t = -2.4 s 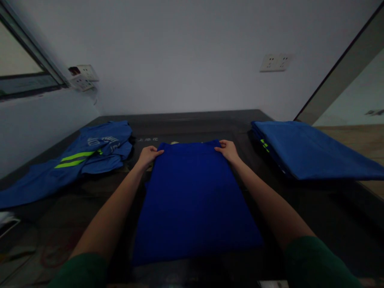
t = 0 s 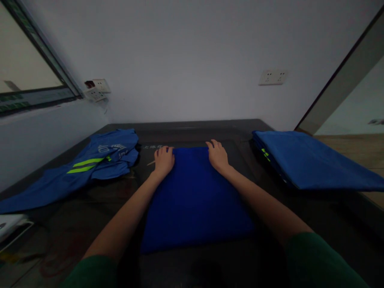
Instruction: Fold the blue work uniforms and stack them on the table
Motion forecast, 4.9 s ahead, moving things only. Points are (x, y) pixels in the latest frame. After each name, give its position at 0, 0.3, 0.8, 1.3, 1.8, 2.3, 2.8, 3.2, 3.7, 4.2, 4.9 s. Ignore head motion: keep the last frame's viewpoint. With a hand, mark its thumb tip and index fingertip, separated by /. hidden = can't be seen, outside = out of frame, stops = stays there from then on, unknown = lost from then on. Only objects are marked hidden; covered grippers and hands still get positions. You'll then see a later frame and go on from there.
left hand: (175, 156)/(175, 148) (186, 164)/(186, 157) (174, 159)/(167, 153) unknown
right hand: (209, 151)/(206, 144) (201, 168)/(201, 158) (216, 160)/(221, 152) (213, 144)/(212, 146) (213, 149)/(212, 146) (214, 149)/(212, 146) (217, 148)/(213, 144) (217, 149)/(213, 146) (210, 146)/(207, 141) (211, 156)/(214, 149) (246, 218)/(240, 202)

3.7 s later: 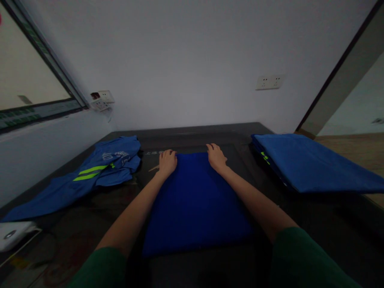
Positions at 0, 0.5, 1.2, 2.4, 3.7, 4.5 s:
dark royal-blue work uniform: (195, 198) (196, 198) (194, 201) (195, 206) (197, 215) (195, 208)
left hand: (176, 157)/(176, 153) (173, 163)/(167, 158) (147, 238)/(148, 214) (150, 246)/(154, 227) (150, 254)/(155, 243) (200, 240)/(203, 219)
right hand: (209, 151)/(207, 146) (211, 161)/(214, 154) (245, 223)/(240, 206) (248, 232)/(243, 216) (252, 238)/(247, 232) (200, 238)/(197, 216)

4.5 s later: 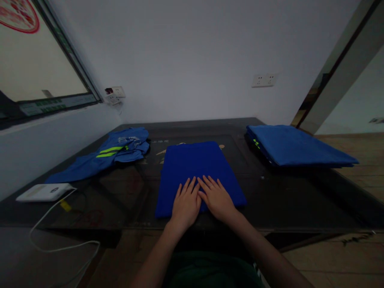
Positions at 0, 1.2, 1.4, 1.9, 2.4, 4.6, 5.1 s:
dark royal-blue work uniform: (196, 172) (197, 174) (197, 174) (196, 175) (195, 178) (290, 140) (290, 140)
left hand: (199, 193)/(201, 181) (189, 178)/(191, 168) (181, 177)/(178, 167) (167, 162)/(164, 160) (172, 155)/(171, 155) (222, 136)/(222, 131) (117, 163)/(117, 150)
right hand: (199, 192)/(197, 179) (210, 176)/(213, 166) (219, 174)/(222, 164) (228, 169)/(230, 159) (229, 181)/(225, 165) unknown

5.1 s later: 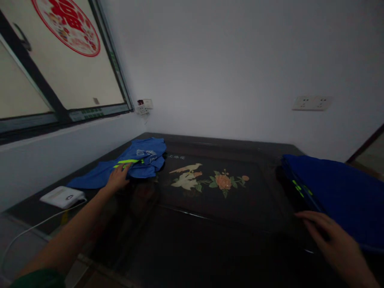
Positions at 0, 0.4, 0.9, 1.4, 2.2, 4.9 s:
lighter blue work shirt with neon stripes: (131, 164) (138, 164) (169, 182) (204, 229) (201, 257) (212, 189)
left hand: (129, 178)/(132, 163) (141, 177)/(145, 173) (192, 210)/(199, 213) outside unknown

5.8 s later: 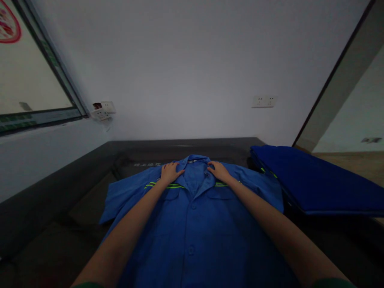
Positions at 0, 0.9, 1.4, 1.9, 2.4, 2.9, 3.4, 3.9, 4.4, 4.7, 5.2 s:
lighter blue work shirt with neon stripes: (193, 224) (192, 211) stops
left hand: (183, 169)/(179, 164) (180, 153)/(180, 158) (175, 157)/(175, 157) (181, 158)/(179, 159) (179, 160)/(178, 157) (177, 159)/(176, 160) (174, 161)/(175, 161) (173, 160)/(171, 160) (171, 161)/(171, 162) (173, 155)/(174, 150) (174, 161)/(179, 153)
right hand: (208, 167)/(207, 164) (205, 153)/(203, 154) (209, 158)/(206, 157) (207, 160)/(207, 158) (205, 160)/(206, 156) (208, 161)/(209, 160) (213, 164)/(210, 161) (210, 162)/(210, 161) (214, 164)/(208, 158) stops

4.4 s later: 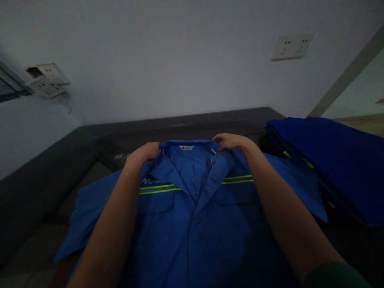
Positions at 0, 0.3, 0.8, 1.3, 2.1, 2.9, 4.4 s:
left hand: (160, 152)/(161, 152) (161, 143)/(163, 136) (163, 152)/(170, 140) (173, 153)/(174, 154) (180, 157)/(182, 156) (184, 155)/(184, 156) (185, 174)/(185, 171)
right hand: (219, 151)/(211, 142) (220, 148)/(214, 142) (219, 148)/(214, 142) (215, 145)/(206, 143) (204, 148)/(201, 146) (202, 152)/(197, 151) (201, 162)/(203, 162)

